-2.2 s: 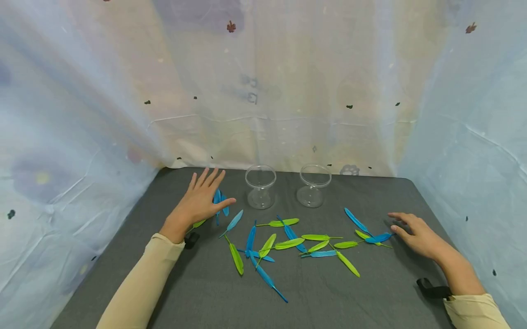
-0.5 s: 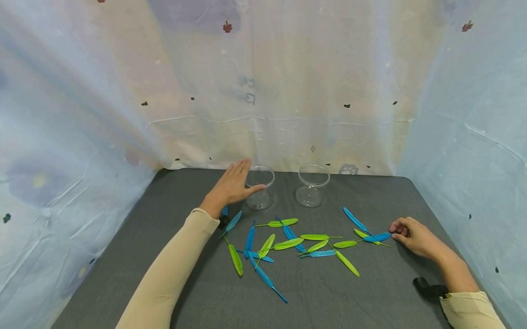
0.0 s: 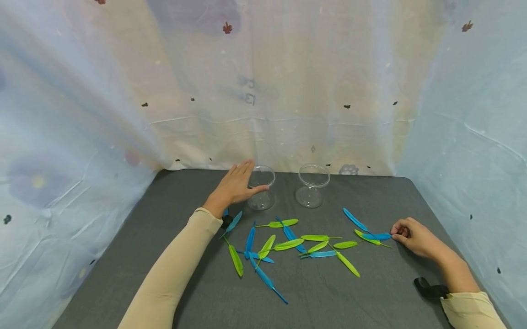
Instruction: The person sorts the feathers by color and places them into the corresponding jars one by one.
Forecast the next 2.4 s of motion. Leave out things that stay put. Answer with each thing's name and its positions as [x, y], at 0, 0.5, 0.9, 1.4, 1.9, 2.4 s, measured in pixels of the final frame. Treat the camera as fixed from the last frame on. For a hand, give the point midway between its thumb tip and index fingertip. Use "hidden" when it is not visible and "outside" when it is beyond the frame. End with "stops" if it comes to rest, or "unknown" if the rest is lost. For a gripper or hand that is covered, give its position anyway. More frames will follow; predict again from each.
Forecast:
blue feather: [377, 237] [378, 229] [370, 222] [351, 213] [334, 206] [324, 191]
right hand: [391, 238] [392, 234] [383, 227] [370, 218] [353, 202] [344, 189]

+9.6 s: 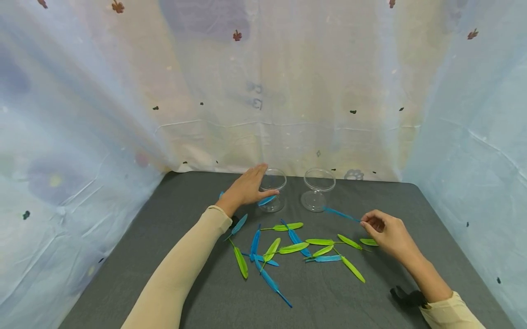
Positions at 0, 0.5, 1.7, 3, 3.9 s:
blue feather: [341, 215] [328, 196] [302, 176] [275, 180] [267, 200]
right hand: [359, 225] [347, 208] [319, 176] [283, 175] [284, 179]

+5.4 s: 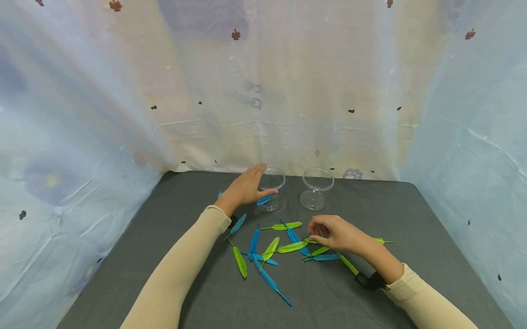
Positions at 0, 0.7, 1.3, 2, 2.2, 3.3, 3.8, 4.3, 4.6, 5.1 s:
light blue feather: [325, 258] hidden hidden hidden hidden [308, 216] [304, 195] [300, 178] [296, 171] [285, 172]
right hand: [307, 239] [306, 263] [305, 265] [303, 262] [301, 255] [304, 211] [303, 191] [304, 175] [303, 169] [294, 167]

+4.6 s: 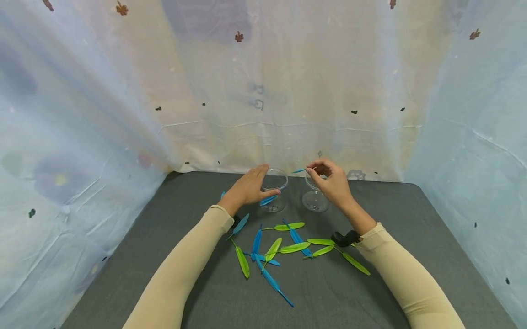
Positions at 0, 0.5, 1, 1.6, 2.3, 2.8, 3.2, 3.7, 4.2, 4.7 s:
light blue feather: [298, 171] [287, 173] [277, 178] [275, 180] [268, 200] hidden hidden hidden hidden hidden
right hand: [305, 169] [296, 168] [284, 171] [279, 174] [284, 173] [295, 182] [297, 196] [295, 209] [288, 221] [285, 225]

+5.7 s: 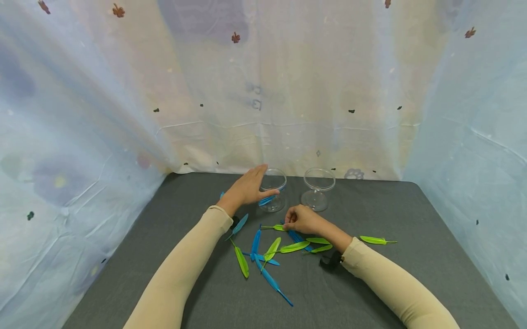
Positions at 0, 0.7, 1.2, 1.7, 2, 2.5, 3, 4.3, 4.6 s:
blue feather: [298, 239] [300, 234] [305, 232] [303, 229] [305, 226] [305, 215] [309, 204] [294, 173] [286, 175]
right hand: [282, 228] [283, 227] [285, 211] [290, 206] [296, 201] [305, 192] [312, 181] [305, 167] [295, 169]

